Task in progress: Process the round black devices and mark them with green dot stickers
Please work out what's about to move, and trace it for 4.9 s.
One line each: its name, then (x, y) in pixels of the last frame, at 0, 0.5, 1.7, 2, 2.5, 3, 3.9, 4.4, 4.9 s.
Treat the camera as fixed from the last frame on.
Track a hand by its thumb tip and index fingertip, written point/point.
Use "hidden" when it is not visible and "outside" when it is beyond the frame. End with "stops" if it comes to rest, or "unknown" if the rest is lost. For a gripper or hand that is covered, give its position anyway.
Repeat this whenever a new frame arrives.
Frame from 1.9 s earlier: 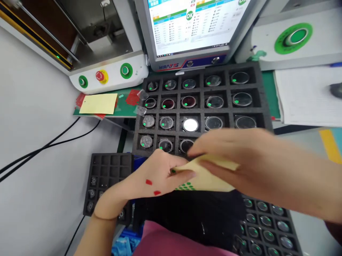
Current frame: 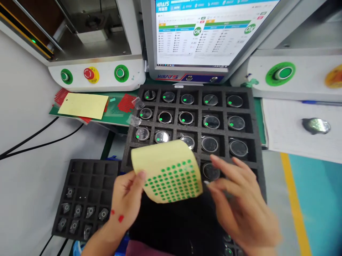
yellow sheet of green dot stickers: (168, 172) (127, 151) (171, 166) (178, 164) (185, 163) (188, 158) (184, 166) (184, 171) (187, 167)
left hand: (144, 169)/(151, 177) (105, 153)/(110, 145) (183, 184)/(188, 178) (188, 183)/(196, 179) (193, 182)/(204, 177) (194, 176)/(200, 176) (197, 188)/(195, 169) (199, 192)/(220, 187) (192, 186)/(208, 177)
right hand: (209, 181)/(204, 186) (185, 171)/(182, 174) (193, 184)/(188, 186) (203, 183)/(197, 184) (204, 182)/(201, 186) (203, 184)/(199, 186) (206, 179)/(209, 177) (209, 189)/(205, 192) (215, 193)/(209, 197)

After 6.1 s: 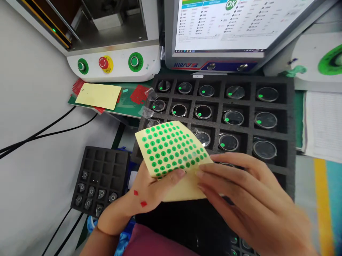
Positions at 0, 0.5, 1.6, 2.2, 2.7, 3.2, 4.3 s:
yellow sheet of green dot stickers: (174, 158) (186, 174) (154, 157) (193, 167) (196, 170) (202, 175) (200, 165)
left hand: (188, 169)/(193, 155) (204, 182)/(223, 181) (152, 150)/(145, 135) (199, 172)/(206, 183) (199, 187)/(195, 171) (196, 172)/(192, 187) (200, 174)/(180, 195)
right hand: (207, 184)/(200, 180) (217, 193)/(199, 192) (228, 172)/(225, 173) (226, 185)/(226, 182) (217, 187)/(207, 189) (257, 177)/(251, 179) (208, 183)/(206, 180)

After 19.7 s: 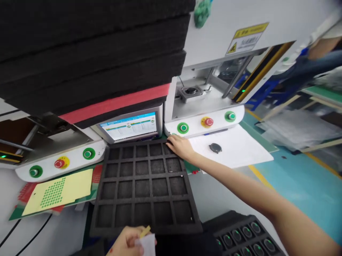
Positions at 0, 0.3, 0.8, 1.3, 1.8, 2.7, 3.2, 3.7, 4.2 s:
empty black foam tray: (143, 186) (152, 178) stops
white paper slip with tape: hidden (163, 251) (200, 189) (246, 178) (222, 163) (255, 150) (239, 141) (238, 137) (240, 138)
blue-capped pen: hidden (221, 132) (221, 132) (221, 132) (221, 132) (299, 140) (271, 146) (260, 141) (263, 141)
right hand: (166, 143)/(168, 141) (184, 170)/(183, 169) (207, 190)/(205, 190) (251, 203)/(237, 196) (239, 156)/(233, 157) (281, 131)/(285, 133) (239, 136)/(238, 140) (232, 137)/(238, 145) (233, 138)/(242, 147)

